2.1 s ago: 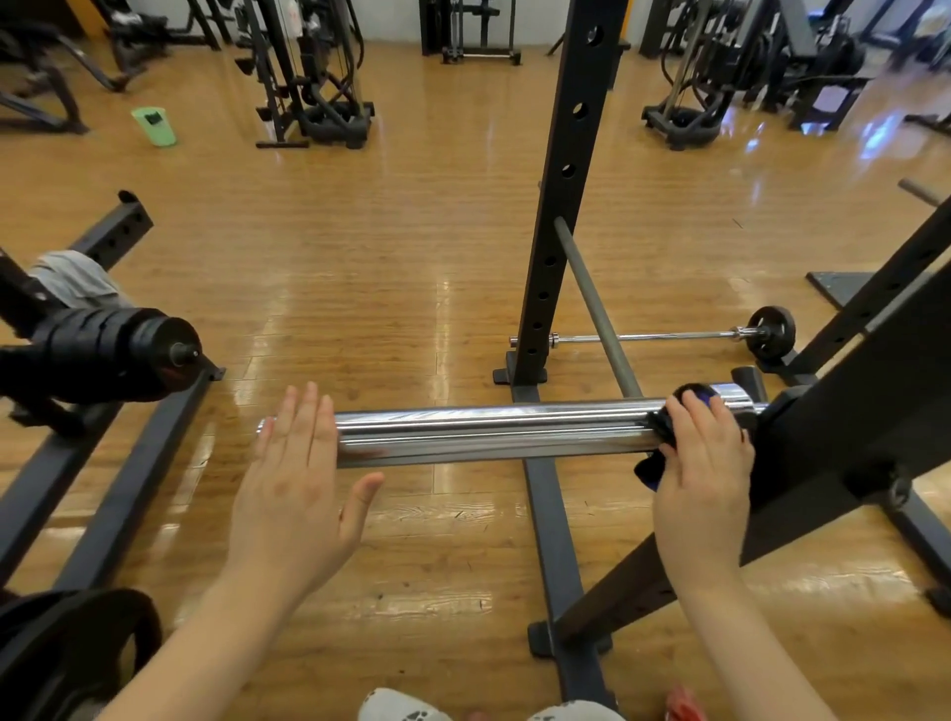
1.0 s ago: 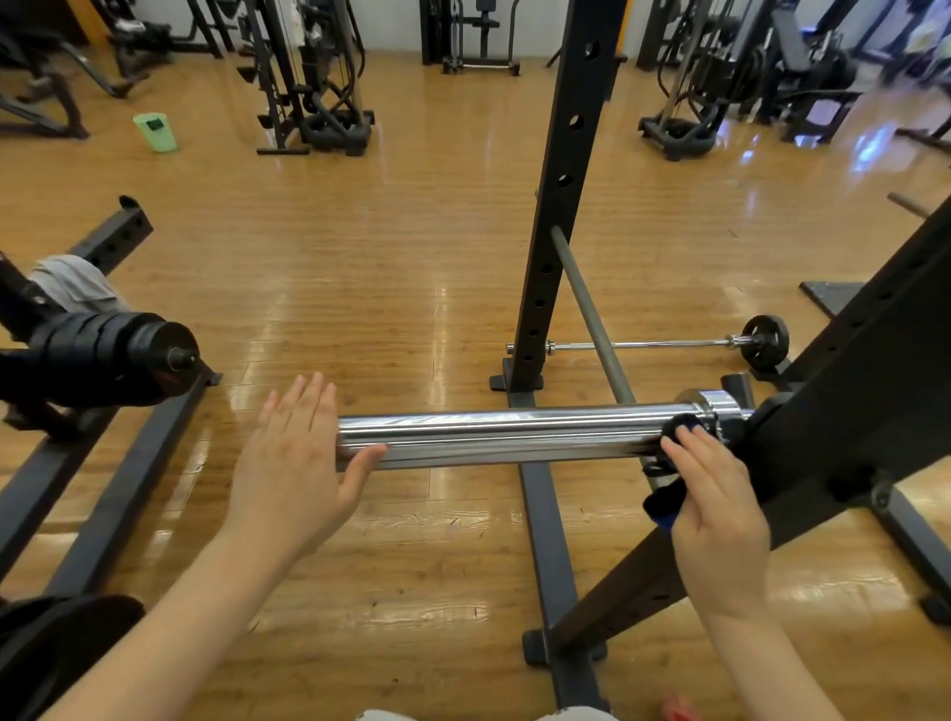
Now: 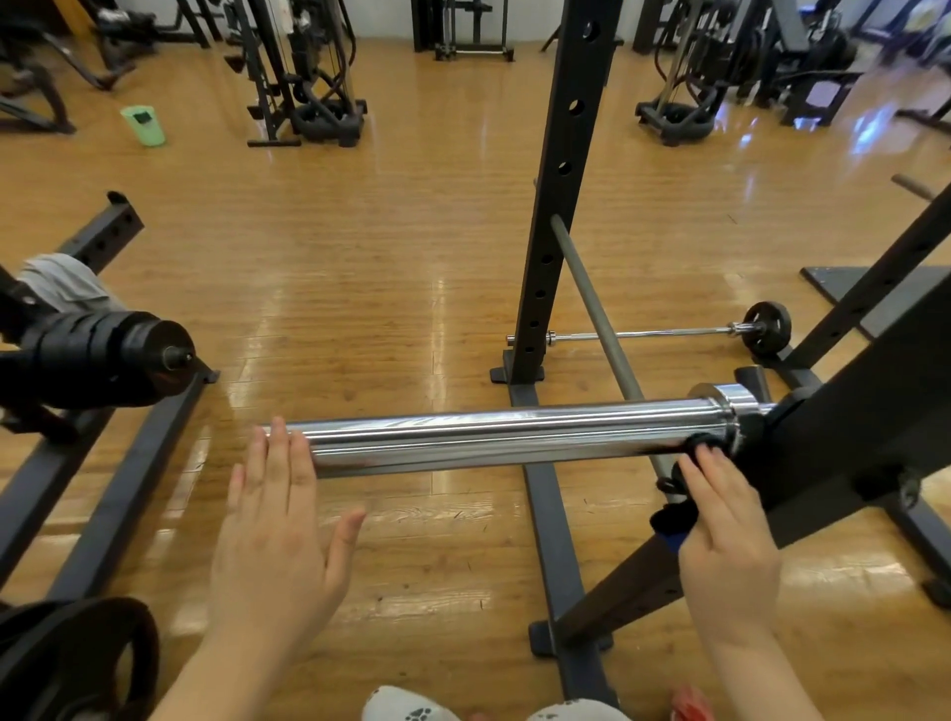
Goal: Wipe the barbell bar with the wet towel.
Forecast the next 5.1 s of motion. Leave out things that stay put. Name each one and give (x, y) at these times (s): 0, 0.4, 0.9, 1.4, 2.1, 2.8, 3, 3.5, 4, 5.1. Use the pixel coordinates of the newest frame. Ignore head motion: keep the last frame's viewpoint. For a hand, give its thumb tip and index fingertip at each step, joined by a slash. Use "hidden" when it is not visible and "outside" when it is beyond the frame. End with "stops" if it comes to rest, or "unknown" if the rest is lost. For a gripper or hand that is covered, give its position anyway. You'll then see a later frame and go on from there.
dark blue towel: (673, 508) (669, 475) (667, 467) (676, 460) (669, 475) (670, 491) (673, 506) (673, 524) (661, 509) (659, 480)
left hand: (358, 490)/(287, 442) (367, 447)/(292, 397) (366, 472)/(301, 427) (348, 470)/(289, 435) (358, 477)/(300, 428) (376, 486)/(301, 430) (383, 471)/(305, 419) (371, 491)/(299, 439) (378, 453)/(306, 395) (384, 484)/(313, 424)
right hand: (709, 503)/(689, 456) (698, 468)/(688, 422) (698, 462)/(689, 417) (708, 447)/(701, 399) (699, 474)/(683, 427) (702, 479)/(684, 430) (708, 486)/(691, 435) (709, 503)/(688, 458) (700, 493)/(685, 442) (690, 479)/(676, 433)

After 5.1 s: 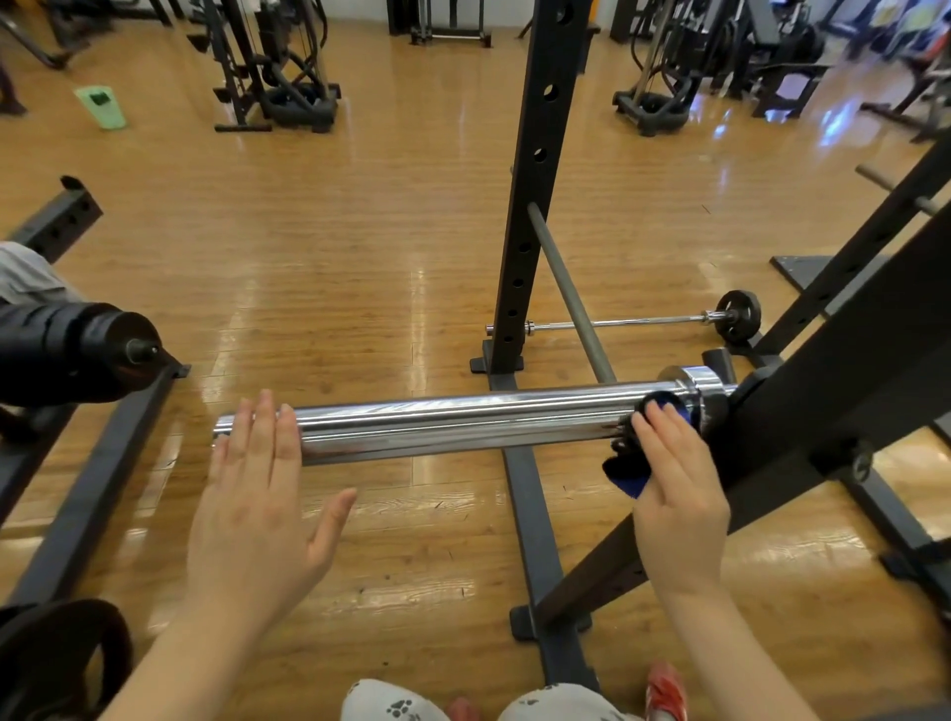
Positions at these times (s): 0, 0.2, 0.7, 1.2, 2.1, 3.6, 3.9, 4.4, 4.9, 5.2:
dark blue towel: (629, 461) (631, 492) (630, 484) (619, 448) (634, 476) (624, 443) (628, 493) (631, 479) (635, 445) (633, 481)
left hand: (352, 472)/(279, 413) (351, 443)/(278, 384) (338, 476)/(268, 427) (326, 444)/(267, 400) (333, 458)/(263, 412) (355, 436)/(287, 394) (355, 438)/(292, 393) (355, 467)/(282, 421) (353, 490)/(295, 437) (360, 450)/(296, 414)
right hand: (658, 459)/(644, 414) (662, 469)/(651, 430) (664, 471)/(647, 427) (646, 434)/(635, 390) (659, 457)/(645, 408) (650, 425)/(639, 382) (656, 467)/(642, 425) (660, 457)/(642, 415) (662, 427)/(646, 389) (665, 454)/(647, 413)

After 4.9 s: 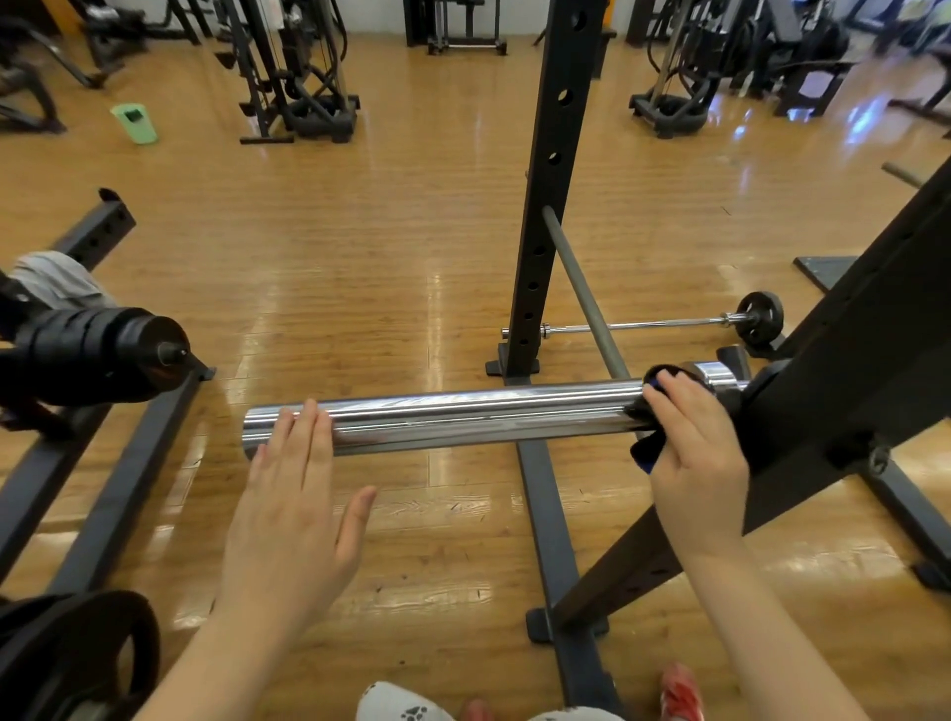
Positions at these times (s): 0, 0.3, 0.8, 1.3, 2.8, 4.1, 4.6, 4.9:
dark blue towel: (648, 440) (646, 475) (651, 484) (638, 474) (645, 477) (637, 479) (624, 493) (632, 434)
left hand: (373, 479)/(318, 429) (380, 441)/(320, 408) (363, 439)/(306, 408) (362, 450)/(296, 407) (366, 464)/(288, 418) (364, 461)/(302, 412) (361, 454)/(309, 412) (365, 486)/(303, 426)
right hand: (675, 421)/(659, 385) (678, 448)/(660, 408) (682, 461)/(666, 416) (668, 451)/(656, 407) (678, 453)/(659, 408) (669, 449)/(652, 406) (654, 472)/(639, 427) (661, 406)/(644, 366)

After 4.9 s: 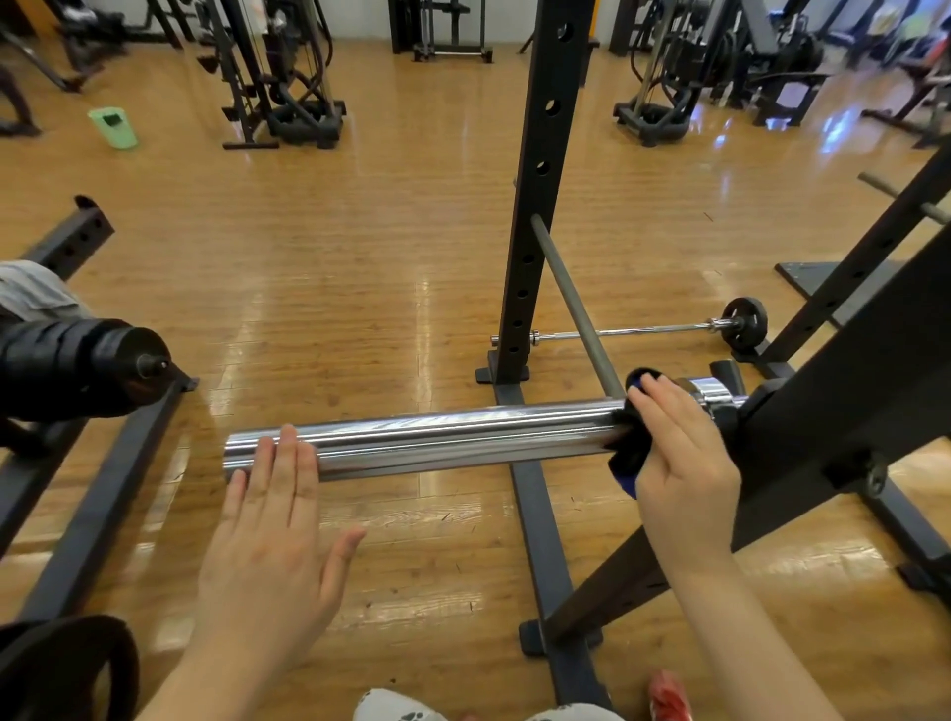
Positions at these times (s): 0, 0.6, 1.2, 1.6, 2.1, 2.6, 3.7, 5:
dark blue towel: (629, 453) (627, 488) (616, 459) (623, 487) (622, 497) (622, 476) (627, 478) (631, 478)
left hand: (354, 512)/(288, 449) (343, 486)/(297, 433) (342, 478)/(289, 424) (342, 419)/(308, 413) (353, 483)/(309, 422) (371, 499)/(307, 424) (373, 482)/(302, 426) (382, 525)/(318, 453)
right hand: (658, 425)/(639, 384) (655, 457)/(638, 415) (646, 434)/(626, 394) (651, 462)/(632, 418) (651, 475)/(633, 432) (651, 455)/(635, 413) (659, 462)/(638, 419) (651, 457)/(625, 410)

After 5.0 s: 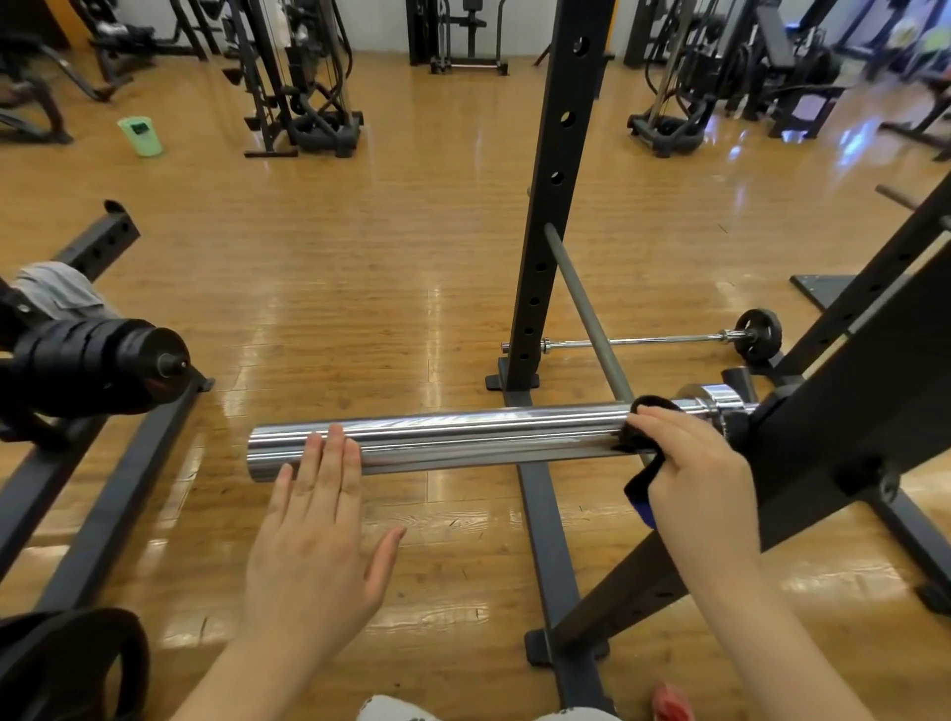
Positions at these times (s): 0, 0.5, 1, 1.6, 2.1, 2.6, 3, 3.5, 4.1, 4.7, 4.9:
dark blue towel: (642, 482) (620, 463) (662, 469) (643, 499) (628, 479) (631, 461) (643, 497) (622, 457) (615, 436) (641, 474) (626, 511)
left hand: (396, 520)/(336, 449) (401, 468)/(345, 393) (388, 491)/(321, 437) (394, 508)/(339, 443) (393, 443)/(336, 400) (395, 470)/(338, 418) (399, 439)/(335, 385) (391, 484)/(335, 424) (393, 439)/(341, 409) (391, 437)/(340, 404) (385, 464)/(332, 401)
right hand: (662, 462)/(637, 414) (641, 459)/(623, 417) (695, 445)/(676, 402) (675, 477)/(652, 434) (656, 462)/(635, 421) (657, 445)/(639, 405) (675, 468)/(652, 426) (636, 443)/(619, 400) (615, 428)/(619, 389) (657, 456)/(647, 399) (655, 468)/(643, 416)

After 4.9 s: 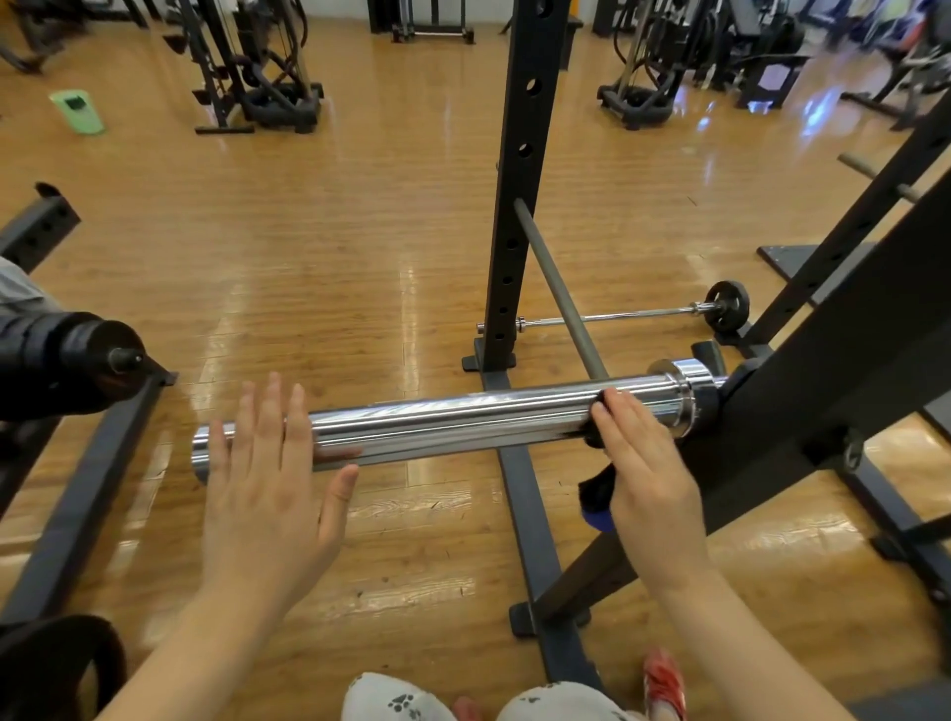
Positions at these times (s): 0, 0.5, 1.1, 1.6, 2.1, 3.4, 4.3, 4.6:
dark blue towel: (597, 492) (605, 426) (588, 492) (595, 485) (600, 467) (605, 477) (597, 485) (548, 494)
left hand: (346, 459)/(286, 394) (329, 473)/(269, 417) (349, 491)/(275, 427) (348, 466)/(270, 412) (353, 436)/(275, 386) (337, 473)/(262, 413) (339, 483)/(269, 423) (346, 482)/(275, 421)
right hand: (626, 446)/(613, 394) (619, 431)/(608, 379) (624, 451)/(609, 400) (630, 444)/(618, 397) (630, 432)/(621, 384) (638, 445)/(624, 398) (632, 450)/(619, 400) (587, 458)/(573, 406)

